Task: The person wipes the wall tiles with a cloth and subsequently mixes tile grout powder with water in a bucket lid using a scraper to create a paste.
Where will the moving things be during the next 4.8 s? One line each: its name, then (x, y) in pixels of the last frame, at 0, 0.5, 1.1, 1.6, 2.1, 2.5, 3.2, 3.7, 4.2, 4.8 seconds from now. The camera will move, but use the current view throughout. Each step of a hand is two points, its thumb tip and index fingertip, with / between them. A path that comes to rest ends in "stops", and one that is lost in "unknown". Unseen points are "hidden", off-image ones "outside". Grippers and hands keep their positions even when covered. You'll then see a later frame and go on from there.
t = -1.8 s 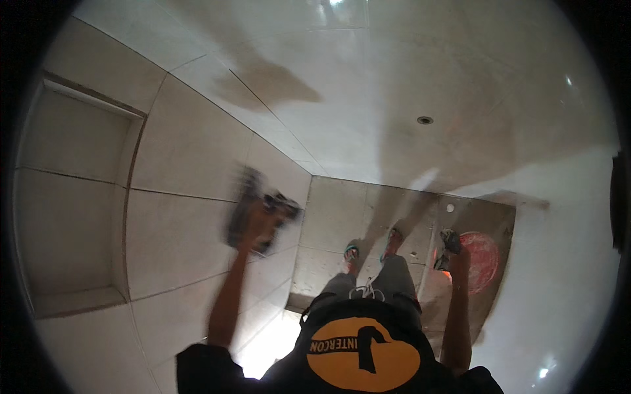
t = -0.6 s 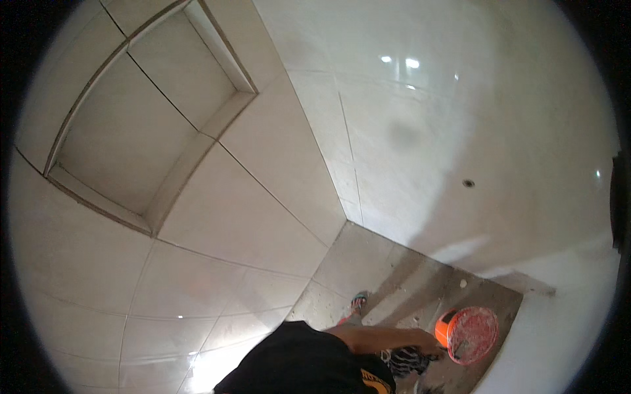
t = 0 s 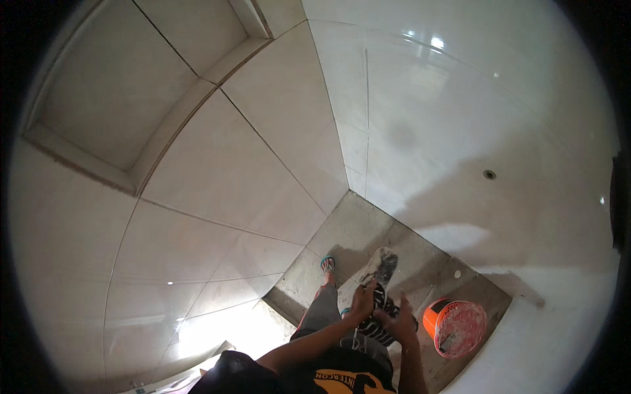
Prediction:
black and white striped cloth: (380, 317) (374, 161) (384, 302) (474, 131) (383, 285) (332, 175) (311, 144) (386, 178) (407, 173) (375, 164)
grout-smeared rubber float: (381, 267) (268, 276) (279, 264) (294, 262) (277, 284) (285, 301) (284, 291) (294, 288) (329, 293) (349, 315)
left hand: (374, 280)/(369, 289) (277, 279)/(280, 284) (276, 267)/(275, 272) (289, 268)/(287, 274) (274, 294)/(277, 294) (281, 299)/(283, 299) (279, 284)/(281, 286) (287, 293)/(292, 294) (325, 298)/(326, 301) (348, 322)/(354, 322)
right hand: (380, 311)/(401, 293) (365, 177)/(378, 166) (380, 272)/(383, 274) (378, 131)/(385, 125) (385, 249)/(389, 249) (324, 176)/(327, 177) (308, 154)/(322, 143) (379, 193)/(373, 182) (406, 192)/(405, 190) (387, 180)/(384, 178)

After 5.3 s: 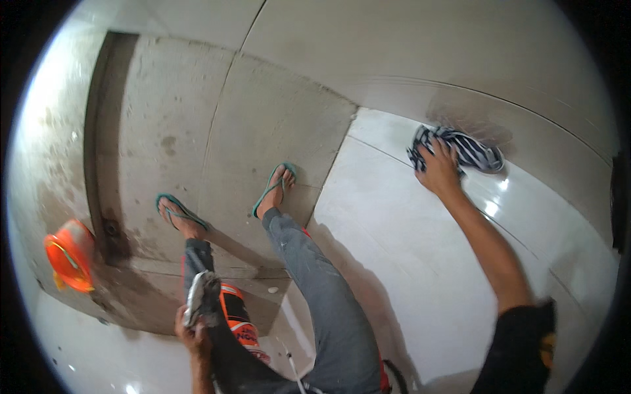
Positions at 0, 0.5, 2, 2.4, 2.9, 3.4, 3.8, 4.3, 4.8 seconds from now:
black and white striped cloth: (454, 150) (387, 123) (365, 110) (359, 175) (489, 179) (555, 236) hidden hidden hidden
grout-smeared rubber float: (202, 298) (183, 322) (181, 314) (188, 299) (200, 282) (165, 276) (168, 243) (154, 262) (129, 299)
left hand: (196, 318)/(193, 310) (178, 344)/(172, 336) (175, 326)/(173, 322) (182, 321)/(173, 313) (195, 298)/(196, 296) (157, 291)/(164, 291) (155, 258)/(152, 251) (115, 305)/(115, 273) (111, 316)/(114, 284)
right hand: (420, 172)/(421, 146) (397, 160)/(395, 151) (380, 130)/(381, 117) (357, 197)/(355, 190) (444, 194)/(444, 174) (500, 201)/(509, 198) (548, 266)/(562, 248) unknown

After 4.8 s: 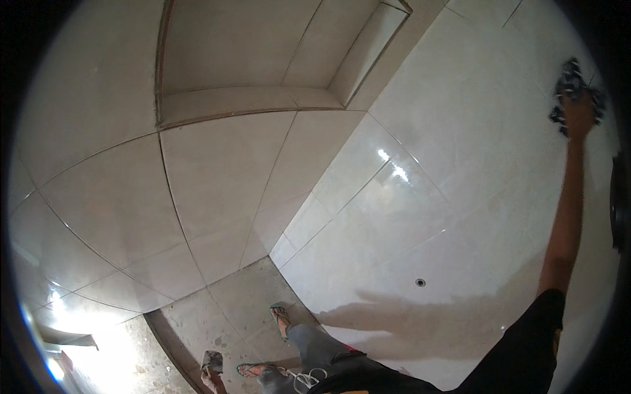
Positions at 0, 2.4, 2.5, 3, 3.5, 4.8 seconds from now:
black and white striped cloth: (575, 97) (305, 380) outside outside hidden hidden
grout-smeared rubber float: (212, 362) (241, 283) (276, 290) (374, 312) (464, 28) (382, 115)
left hand: (207, 369)/(206, 364) (236, 278)/(237, 277) (262, 288)/(263, 286) (356, 310)/(352, 311) (271, 230)/(277, 231) (268, 213)/(264, 219)
right hand: (565, 89)/(583, 88) (289, 369)/(293, 370) outside (370, 369)/(367, 354) (469, 36)/(472, 28) (386, 124)/(384, 113)

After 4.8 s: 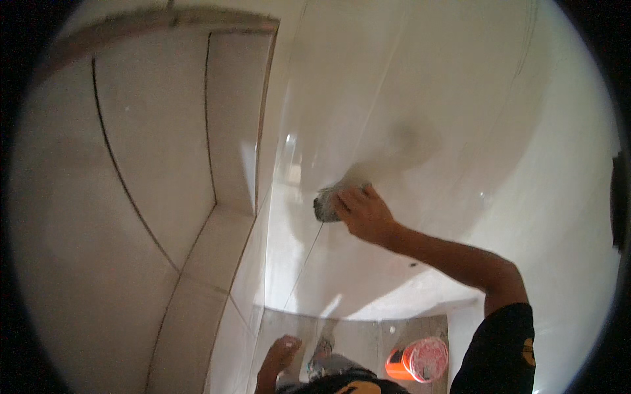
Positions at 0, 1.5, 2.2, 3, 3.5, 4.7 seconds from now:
grout-smeared rubber float: (337, 202) (401, 57) (395, 52) (361, 116) (349, 129) (325, 258)
left hand: (298, 343)/(297, 345) (298, 367)/(297, 357) (309, 360)/(307, 352) (300, 357)/(297, 350) (305, 349)/(304, 343) (314, 379)/(308, 372)
right hand: (349, 212)/(339, 200) (400, 81)/(420, 55) (406, 68)/(410, 46) (385, 131)/(374, 113) (366, 137)/(361, 126) (333, 266)/(327, 255)

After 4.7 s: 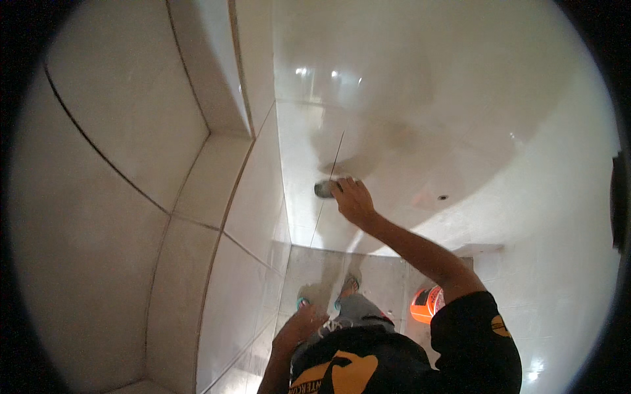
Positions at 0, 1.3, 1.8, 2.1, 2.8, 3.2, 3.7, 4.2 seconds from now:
grout-smeared rubber float: (331, 188) (506, 20) (477, 165) (421, 144) (497, 165) (443, 174) (418, 157) (373, 187)
left hand: (326, 322)/(321, 313) (323, 298)/(318, 293) (314, 300)/(306, 296) (305, 313)/(300, 311) (301, 308)/(295, 303) (304, 314)/(298, 307) (335, 326)/(325, 322) (365, 360)/(360, 360)
right hand: (341, 197)/(333, 185) (519, 45)/(516, 19) (474, 167)/(479, 163) (411, 156)/(430, 143) (493, 170)/(499, 169) (441, 175)/(452, 165) (414, 167)/(424, 152) (373, 196)/(369, 186)

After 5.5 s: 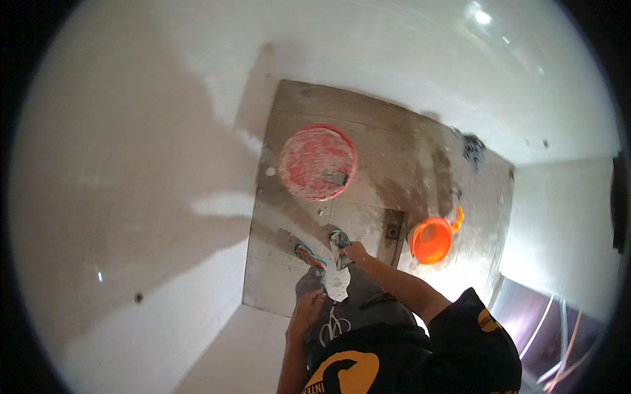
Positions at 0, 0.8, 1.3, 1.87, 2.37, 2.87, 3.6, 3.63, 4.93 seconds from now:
grout-smeared rubber float: (340, 248) (376, 332) (392, 290) (401, 305) (416, 243) (401, 200) (441, 186) (439, 178) (362, 152)
red bucket lid: (317, 163) (312, 167) (331, 179) (374, 179) (371, 187) (365, 187) stops
large orange paint bucket: hidden (307, 177) (327, 187) (332, 192) stops
metal scraper with black grip: (335, 178) (335, 178) (357, 166) (407, 170) (402, 181) (392, 176) stops
left hand: (323, 296)/(321, 291) (273, 175)/(285, 171) (328, 207)/(325, 215) (365, 203)/(356, 205) (349, 214)/(344, 214) (358, 237)/(357, 242) (337, 203)/(345, 197) (335, 196)/(340, 188) (316, 207)/(302, 196)
right hand: (338, 250)/(342, 248) (379, 331)/(375, 330) (392, 291)/(390, 287) (401, 306)/(399, 304) (409, 245)/(406, 241) (404, 201)/(400, 196) (446, 182)/(439, 172) (440, 176)/(434, 166) (467, 230)/(470, 232)

